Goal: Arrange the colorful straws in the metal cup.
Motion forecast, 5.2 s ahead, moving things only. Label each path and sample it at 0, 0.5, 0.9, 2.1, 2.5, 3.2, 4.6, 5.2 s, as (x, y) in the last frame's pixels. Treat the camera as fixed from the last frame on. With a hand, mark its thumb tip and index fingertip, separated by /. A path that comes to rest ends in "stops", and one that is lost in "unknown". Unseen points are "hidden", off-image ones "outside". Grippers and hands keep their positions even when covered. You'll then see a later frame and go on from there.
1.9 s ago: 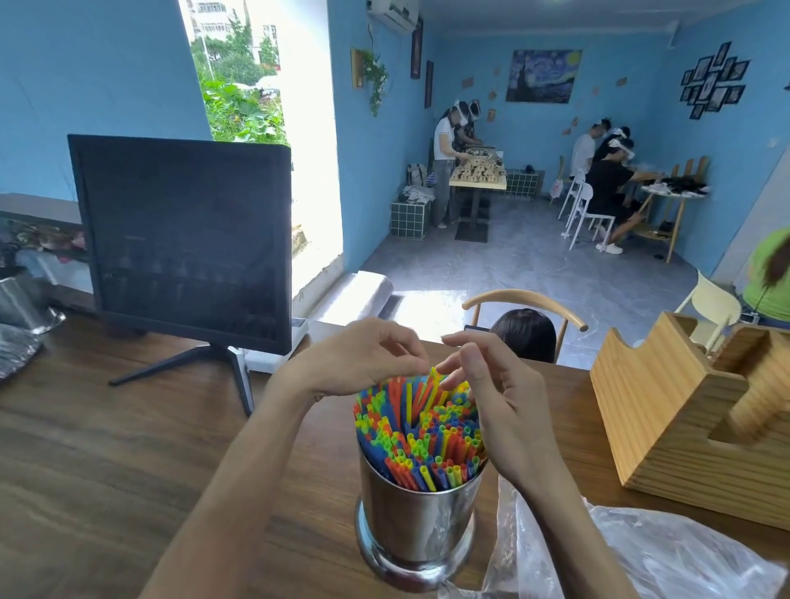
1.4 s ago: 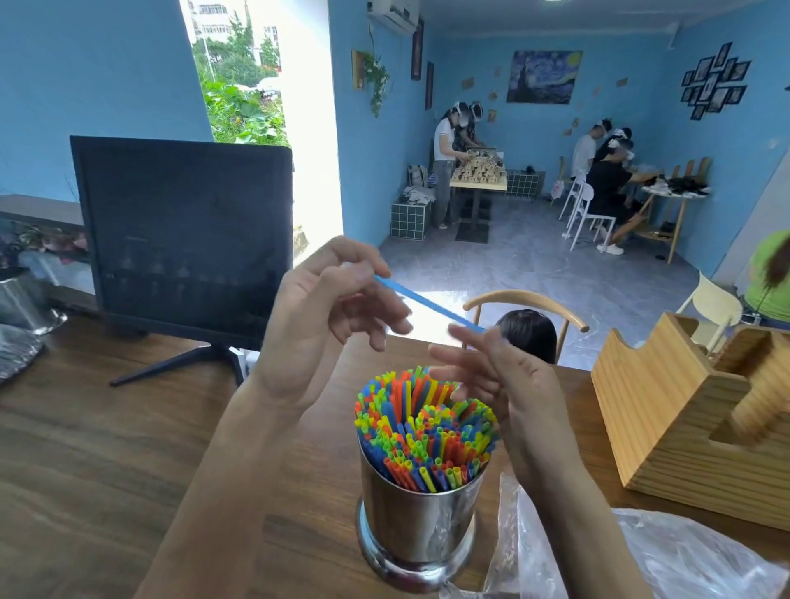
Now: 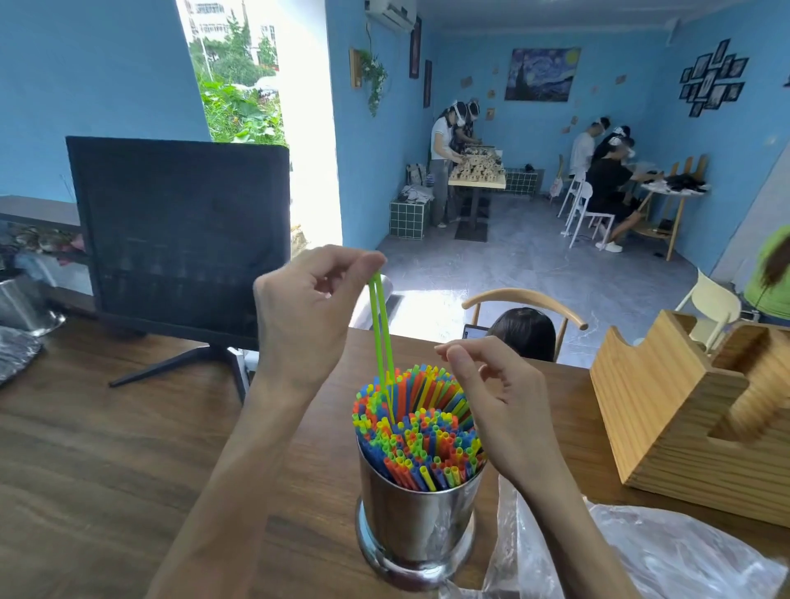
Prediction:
pair of green straws: (381, 331) (461, 312) (539, 326) hidden hidden hidden hidden hidden
left hand: (372, 250)/(372, 258) (362, 248)/(374, 259) (413, 349)/(413, 349) (414, 327)/(428, 332) (433, 354)/(428, 369) (354, 251)/(371, 260) (429, 422)/(439, 363) (396, 439)/(388, 348)
right hand: (460, 343)/(444, 349) (473, 335)/(444, 316) (539, 319)/(518, 316) (450, 354)/(430, 350) (455, 352)/(444, 350) (451, 354)/(432, 352) (422, 440)/(426, 341) (421, 519)/(498, 373)

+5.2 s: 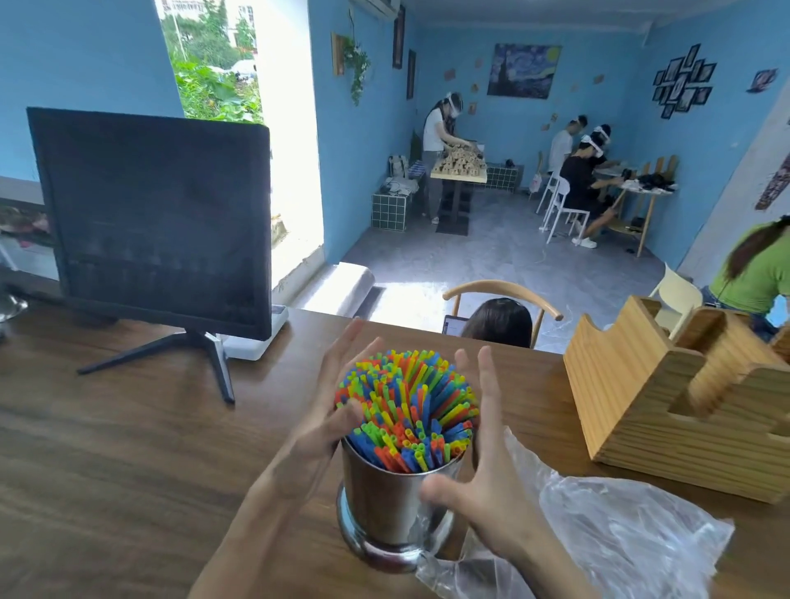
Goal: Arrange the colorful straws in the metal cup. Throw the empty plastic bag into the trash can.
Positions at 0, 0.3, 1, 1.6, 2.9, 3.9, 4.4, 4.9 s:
bunch of colorful straws: (407, 408) (401, 391) (391, 362) (390, 355) (384, 365) stops
clear plastic bag: (599, 531) (599, 531) (599, 531) (599, 531) (599, 531) (577, 579) (578, 553) (580, 565)
left hand: (377, 412)/(370, 328) (399, 411)/(365, 325) (361, 333)/(351, 304) (337, 321)/(356, 307) (385, 335)/(368, 278) (548, 517)/(544, 537) (596, 516)/(584, 476) (578, 506)/(571, 510)
right hand: (401, 487)/(476, 351) (379, 443)/(462, 335) (419, 339)/(430, 323) (432, 329)/(448, 318) (554, 379)/(542, 342) (607, 550)/(611, 541) (589, 512)/(575, 498) (631, 542)/(632, 521)

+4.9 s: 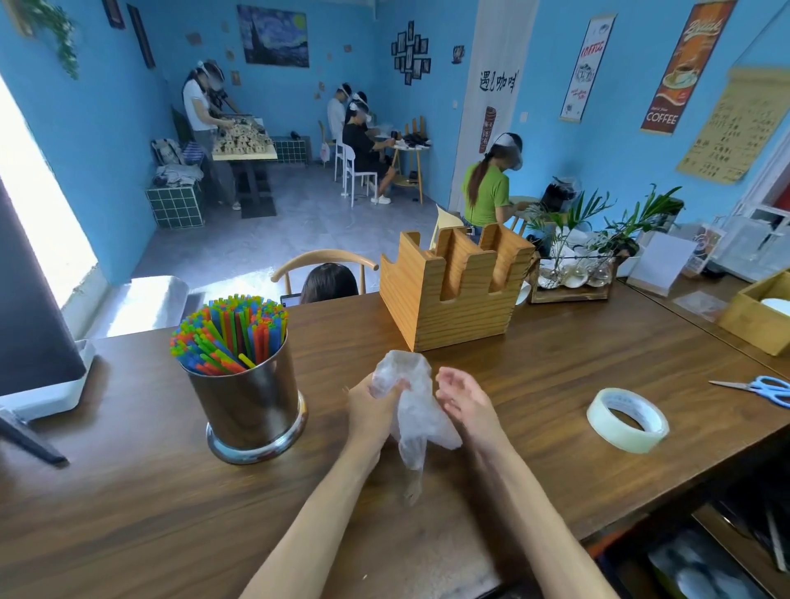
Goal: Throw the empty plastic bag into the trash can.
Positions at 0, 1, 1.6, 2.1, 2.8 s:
clear plastic bag: (413, 410) (477, 413) (607, 505) outside outside
left hand: (405, 379)/(403, 385) (481, 387)/(482, 370) (603, 468)/(615, 451) outside outside
right hand: (433, 381)/(434, 371) (481, 389)/(484, 374) (624, 478)/(626, 460) outside outside

